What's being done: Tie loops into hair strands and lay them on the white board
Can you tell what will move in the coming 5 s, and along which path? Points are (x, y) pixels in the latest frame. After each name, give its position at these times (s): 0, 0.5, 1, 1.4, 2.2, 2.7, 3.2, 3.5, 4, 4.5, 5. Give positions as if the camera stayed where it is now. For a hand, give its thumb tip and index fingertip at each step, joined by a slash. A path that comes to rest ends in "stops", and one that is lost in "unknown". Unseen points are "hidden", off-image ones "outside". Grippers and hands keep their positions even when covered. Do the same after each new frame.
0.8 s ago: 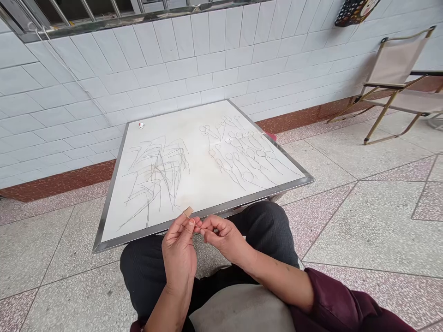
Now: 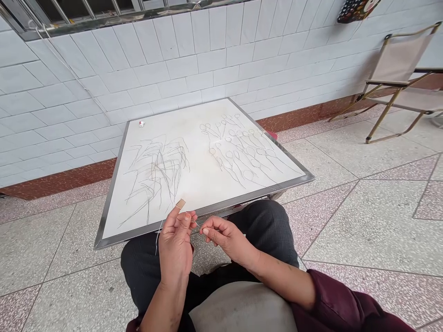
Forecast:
thin pale hair strand: (196, 229) (200, 224) (200, 222) (199, 223) (199, 228) (196, 225) (197, 229) (196, 229) (194, 220) (200, 210) (196, 213)
left hand: (189, 215)/(183, 203) (199, 220)/(191, 205) (199, 219)/(190, 206) (198, 219)/(186, 205) (192, 218)/(181, 203) (185, 218)/(178, 205) (183, 217)/(176, 205) (178, 215)/(171, 204) (206, 221)/(210, 220) (192, 222)/(187, 206) (182, 221)/(178, 204)
right hand: (203, 229)/(203, 235) (202, 227)/(203, 233) (202, 225)/(203, 232) (200, 226)/(203, 232) (202, 229)/(204, 234) (205, 228)/(200, 231) (207, 230)/(204, 233) (209, 231)/(206, 236) (194, 214)/(189, 203) (209, 200)/(204, 201) (212, 205)/(206, 207)

